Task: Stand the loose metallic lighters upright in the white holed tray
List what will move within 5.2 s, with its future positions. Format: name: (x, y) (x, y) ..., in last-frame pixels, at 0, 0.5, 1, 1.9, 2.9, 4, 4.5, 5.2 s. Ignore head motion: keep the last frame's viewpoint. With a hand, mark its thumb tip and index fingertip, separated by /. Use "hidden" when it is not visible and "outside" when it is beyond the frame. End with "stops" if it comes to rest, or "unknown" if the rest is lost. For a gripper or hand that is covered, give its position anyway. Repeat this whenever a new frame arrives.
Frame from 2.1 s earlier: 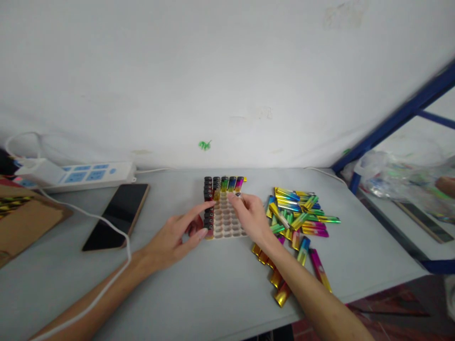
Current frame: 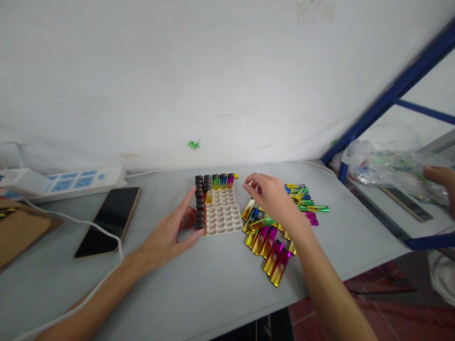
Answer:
silver-gold lighter: hidden (275, 208) (242, 182) (229, 196) (212, 198) (208, 198) stops
left hand: (200, 227)/(194, 189) (203, 229)/(196, 188) (204, 228)/(198, 189) (204, 228)/(200, 190) (205, 231)/(200, 189) (208, 235)/(201, 190) stops
right hand: (245, 186)/(244, 188) (267, 206)/(272, 209) (237, 177)/(239, 182) (222, 196)/(232, 207) (213, 197)/(212, 197) (233, 236)/(230, 201) (231, 234)/(225, 197) (229, 235)/(226, 198)

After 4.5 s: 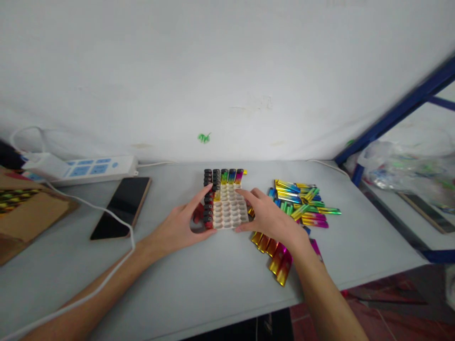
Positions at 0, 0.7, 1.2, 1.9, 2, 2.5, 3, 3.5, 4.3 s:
silver-gold lighter: (256, 205) (256, 205) (256, 205) (256, 205) (256, 205) (253, 205) (252, 191) (248, 191) (247, 192)
right hand: (237, 229)/(233, 192) (235, 230)/(234, 193) (235, 228)/(233, 193) (317, 220)/(315, 215) (308, 224)/(306, 218) (249, 198)/(257, 195) (246, 189)/(248, 176) (243, 182)/(242, 187) (239, 190)/(249, 204)

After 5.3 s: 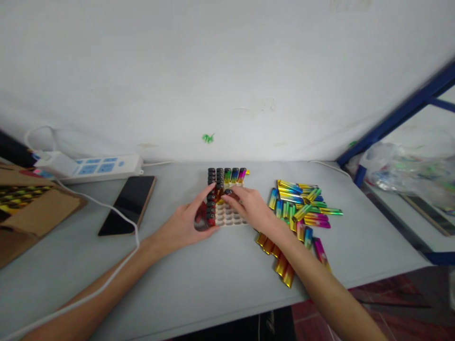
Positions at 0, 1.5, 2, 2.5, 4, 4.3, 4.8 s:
silver-gold lighter: (247, 172) (246, 170) (270, 173) (257, 182) (230, 207) (225, 201) (218, 200)
right hand: (224, 195)/(229, 202) (244, 175)/(240, 169) (269, 175)/(266, 179) (245, 185)/(246, 185) (225, 199)/(231, 206) (225, 199)/(229, 206) (217, 207)/(222, 207)

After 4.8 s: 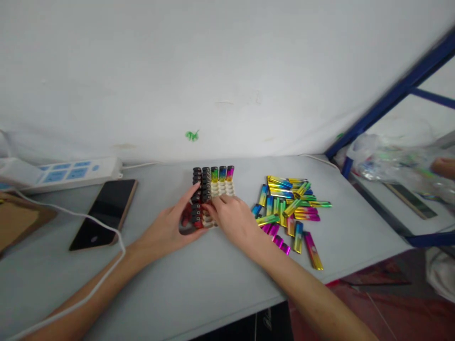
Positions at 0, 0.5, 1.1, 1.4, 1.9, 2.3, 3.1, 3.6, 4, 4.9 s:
silver-gold lighter: hidden hidden hidden hidden hidden hidden (264, 171) (263, 174) (288, 165) (237, 192)
pink-gold lighter: (283, 264) (283, 264) (278, 237) (281, 229) (287, 231) stops
pink-gold lighter: (275, 254) (275, 254) (271, 232) (277, 223) stops
right hand: (206, 208)/(212, 208) (290, 221)/(289, 215) (264, 232)/(271, 207) (273, 221)/(277, 201) (278, 169)/(275, 169) (272, 172)/(268, 171) (279, 169)/(274, 166) (268, 173)/(271, 175) (290, 158)/(291, 159) (231, 181)/(240, 201)

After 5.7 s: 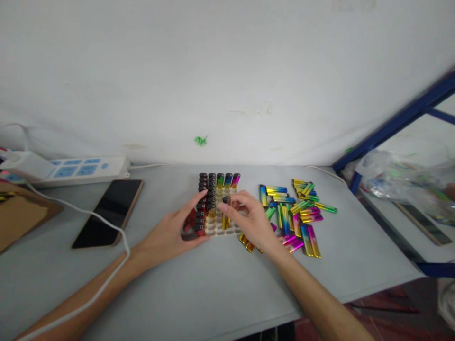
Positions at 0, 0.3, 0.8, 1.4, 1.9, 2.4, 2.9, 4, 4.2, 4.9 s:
silver-gold lighter: (225, 213) (217, 213) (211, 216) stops
right hand: (219, 205)/(228, 212) (209, 211)/(224, 217) (205, 222)/(214, 220) (222, 213)/(225, 205) (328, 180)/(325, 178) (298, 223)/(300, 209) (309, 219)/(312, 220) (339, 225)/(332, 221) (334, 225)/(329, 220) (333, 224)/(329, 224)

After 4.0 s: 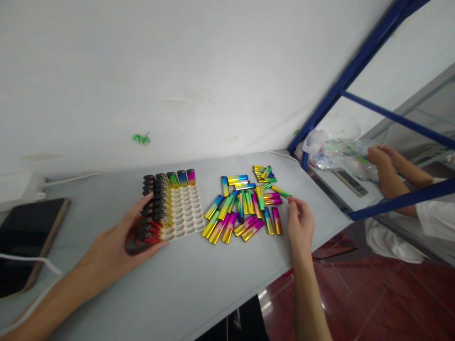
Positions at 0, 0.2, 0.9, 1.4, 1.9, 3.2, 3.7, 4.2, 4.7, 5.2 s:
silver-gold lighter: hidden hidden hidden hidden (262, 174) (206, 195) (212, 195) (202, 197) (176, 223) (165, 230)
left hand: (163, 236)/(147, 196) (163, 236)/(149, 196) (160, 241)/(155, 202) (161, 240)/(155, 203) (160, 239)/(154, 204) (160, 241)/(158, 204) (160, 240)/(156, 205) (161, 241)/(158, 204) stops
right hand: (291, 202)/(287, 200) (288, 203)/(285, 199) (287, 202)/(286, 202) (277, 178)/(273, 177) (259, 173)/(260, 172) (205, 175)/(202, 200) (194, 187)/(212, 210) (186, 191)/(202, 210) (169, 219)/(185, 229) (160, 236)/(170, 235)

